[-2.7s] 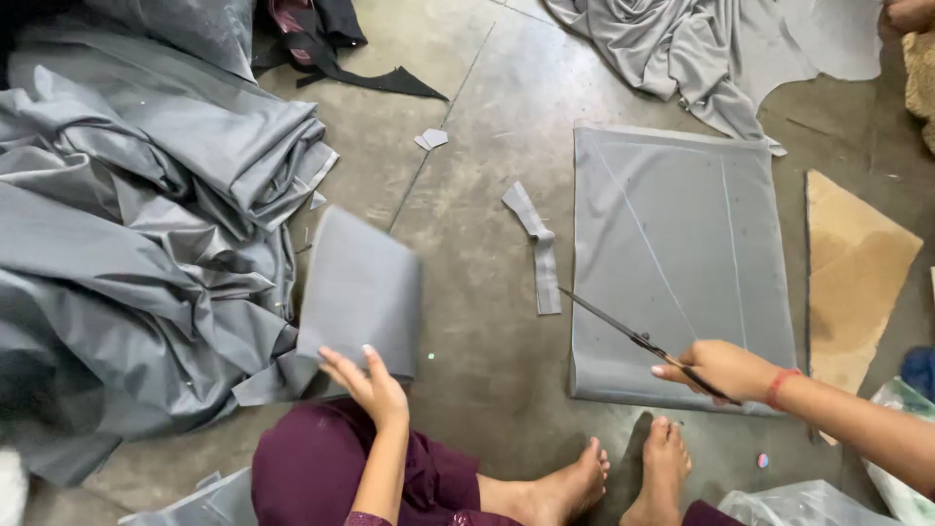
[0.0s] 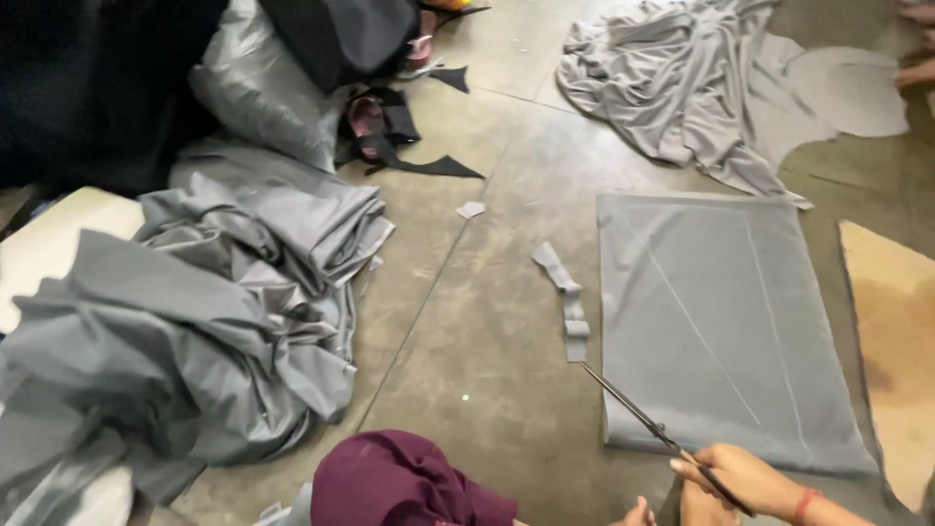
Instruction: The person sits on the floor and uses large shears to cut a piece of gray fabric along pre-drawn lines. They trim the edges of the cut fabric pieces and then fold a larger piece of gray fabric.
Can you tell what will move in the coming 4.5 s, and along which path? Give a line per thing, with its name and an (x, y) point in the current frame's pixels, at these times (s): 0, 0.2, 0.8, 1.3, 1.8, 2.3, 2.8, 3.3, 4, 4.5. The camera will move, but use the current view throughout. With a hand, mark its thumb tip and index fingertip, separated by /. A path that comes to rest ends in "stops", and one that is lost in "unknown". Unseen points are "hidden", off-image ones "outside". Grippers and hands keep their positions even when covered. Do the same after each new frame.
large metal shears: (668, 441) (650, 392) outside outside outside outside outside outside outside outside
chalk-marked gray fabric panel: (716, 324) (716, 324) (723, 259) (715, 260) (724, 267) (694, 285) (748, 261) (731, 292) (704, 312) (699, 314)
right hand: (671, 458)/(701, 482) (655, 429)/(685, 438) outside outside outside outside (673, 501)/(684, 504) (641, 499)/(642, 516) outside outside

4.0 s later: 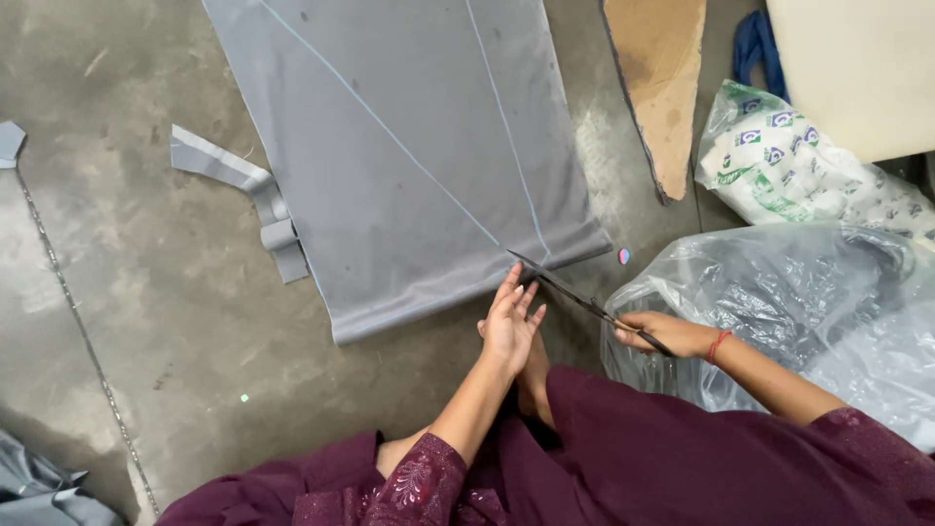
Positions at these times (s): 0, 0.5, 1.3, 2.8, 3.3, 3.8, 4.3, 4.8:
large metal shears: (592, 308) (585, 304) (553, 285) (508, 223) (491, 203) (484, 200) (455, 177) (431, 150)
chalk-marked gray fabric panel: (424, 139) (427, 134) (429, 123) (429, 111) (427, 111) (432, 110) (427, 118) (442, 127)
left hand: (519, 293)/(520, 267) (525, 295)/(529, 274) (525, 289)/(531, 277) (531, 286)/(539, 276) (536, 286)/(542, 275) (537, 290)/(544, 277) (535, 290)/(542, 277) (543, 300)/(547, 285)
right hand: (615, 333)/(632, 342) (607, 335)/(625, 341) (571, 318)/(589, 331) (516, 254)/(544, 269) (496, 227)/(531, 251) (486, 221)/(522, 247) (455, 200)/(495, 224) (435, 169)/(472, 201)

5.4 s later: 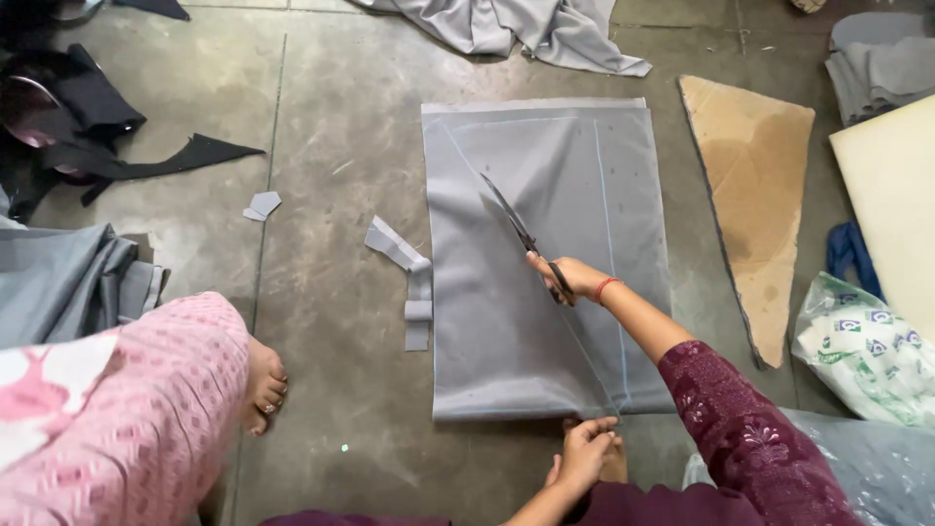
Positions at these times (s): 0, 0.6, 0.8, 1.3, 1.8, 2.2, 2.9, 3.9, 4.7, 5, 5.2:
large metal shears: (529, 243) (524, 232) (515, 219) (521, 214) (516, 192) (503, 175) (491, 150) (542, 246) (558, 446) (545, 452) (544, 453)
chalk-marked gray fabric panel: (549, 256) (545, 254) (548, 257) (552, 255) (561, 244) (562, 244) (563, 237) (588, 225) stops
left hand: (610, 433)/(616, 421) (615, 438)/(621, 424) (620, 444)/(626, 431) (629, 444)/(639, 433) (643, 445)/(654, 434) (650, 447)/(661, 436) (654, 447)/(665, 435) (491, 471)/(486, 455) (489, 452)/(466, 449) stops
right hand: (530, 255)/(555, 289) (522, 248)/(554, 272) (514, 235)/(545, 263) (517, 231)/(548, 256) (514, 212)/(543, 237) (499, 191)/(531, 220) (484, 166)/(519, 196) (562, 284)/(575, 301) (592, 465)/(634, 473) (573, 476)/(587, 462) (576, 479)/(605, 476)

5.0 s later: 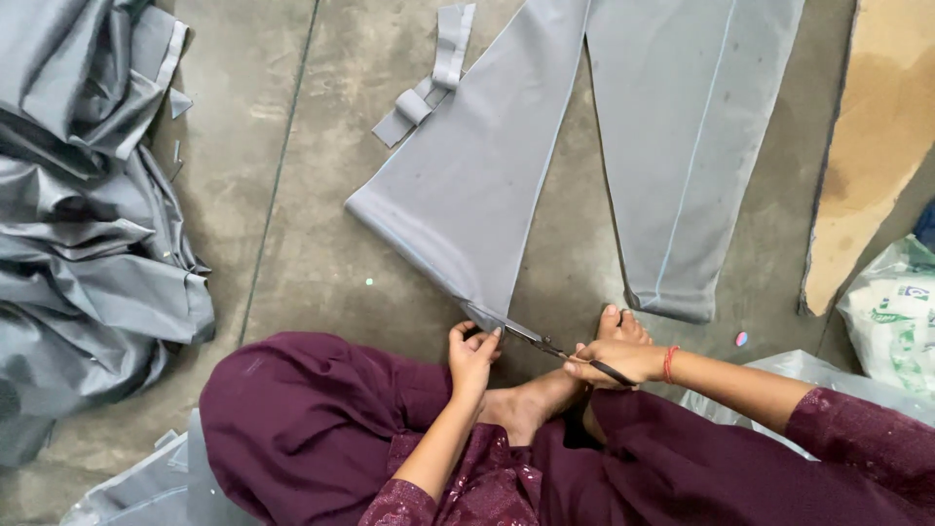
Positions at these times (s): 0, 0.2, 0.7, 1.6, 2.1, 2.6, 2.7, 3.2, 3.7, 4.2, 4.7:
large metal shears: (546, 345) (545, 345) (530, 344) (513, 331) (510, 329) (484, 313) (485, 314) (468, 296) (451, 280) (443, 277) (437, 269)
triangular gray fabric piece: (475, 183) (476, 182) (473, 182) (480, 177) (484, 179) (488, 184) (488, 184) (491, 177) (496, 168) (496, 165) (505, 167)
long gray fabric strip: hidden hidden hidden hidden hidden hidden hidden (490, 341) (501, 344) (498, 341) (476, 325)
left hand: (495, 332)/(477, 323) (496, 332)/(477, 324) (500, 336)/(475, 321) (510, 344)/(479, 318) (511, 349)/(481, 322) (511, 356)/(481, 326) (510, 357)/(481, 326) (512, 361)/(478, 331) (518, 366)/(490, 331) (515, 364)/(485, 332) (509, 392)/(500, 353)
right hand: (569, 372)/(580, 363) (571, 375)/(594, 379) (552, 369)/(570, 384) (531, 360)/(552, 368) (526, 356)/(562, 368) (499, 341)/(523, 360) (500, 343)/(527, 362) (475, 322)/(503, 337) (458, 307)/(491, 327) (450, 301)/(489, 320) (436, 290)/(470, 308)

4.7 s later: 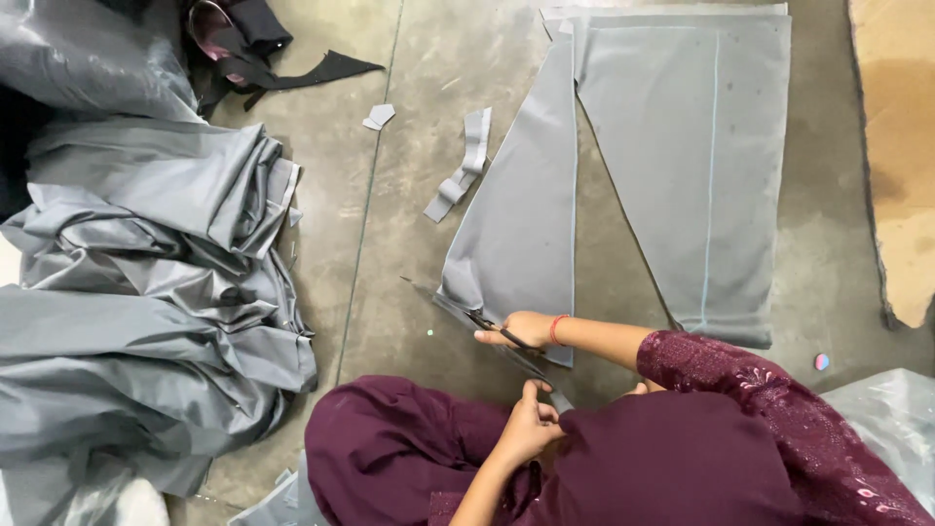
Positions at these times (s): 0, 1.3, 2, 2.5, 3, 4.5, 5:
large metal shears: (479, 319) (690, 320) (646, 338) (637, 323) (636, 326) (660, 314) (656, 315)
triangular gray fabric piece: (526, 226) (517, 210) (414, 279) (409, 289) (403, 287) (426, 283) (406, 289)
long gray fabric strip: (526, 368) (334, 123) stops
left hand: (561, 429)/(549, 391) (551, 287)/(551, 258) (417, 355)/(403, 322) (557, 289)/(539, 239) (561, 246)/(546, 222) (559, 224)/(551, 212) (545, 214)/(539, 211)
right hand: (479, 335)/(515, 351) (718, 355)/(724, 385) (671, 336)/(659, 374) (663, 319)/(659, 371) (662, 327)/(656, 369) (677, 341)/(675, 365) (675, 342)/(674, 369)

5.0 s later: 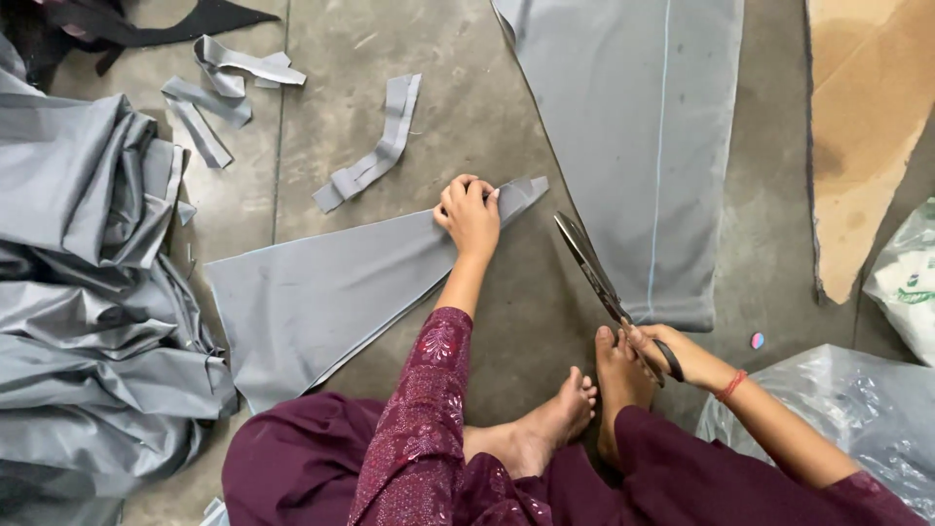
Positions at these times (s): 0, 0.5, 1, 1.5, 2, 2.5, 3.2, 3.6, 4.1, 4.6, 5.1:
large metal shears: (614, 302) (571, 276) (590, 278) (495, 298) (508, 334) (579, 335) (599, 338) (597, 334) (601, 330) (599, 324) (603, 317)
triangular gray fabric piece: (343, 285) (336, 281) (368, 271) (364, 272) (372, 267) (354, 286) (346, 291) (346, 294) (342, 294) (344, 293) (352, 290)
left hand: (498, 194)/(491, 192) (504, 199)/(493, 190) (300, 289)/(260, 281) (328, 290)/(280, 279) (328, 303)/(293, 276) (418, 302)/(395, 258) (446, 296)/(437, 243) (463, 333)/(482, 284) (499, 286)/(493, 226) (521, 268)/(510, 208) (546, 265)/(535, 209)
right hand: (632, 332)/(630, 357) (588, 301)/(596, 333) (611, 286)/(607, 330) (516, 312)/(532, 345) (530, 333)/(533, 359) (617, 349)/(606, 382) (630, 349)/(606, 379) (627, 344)/(596, 360) (629, 341)/(612, 378) (630, 340)/(621, 383) (630, 336)/(624, 378)

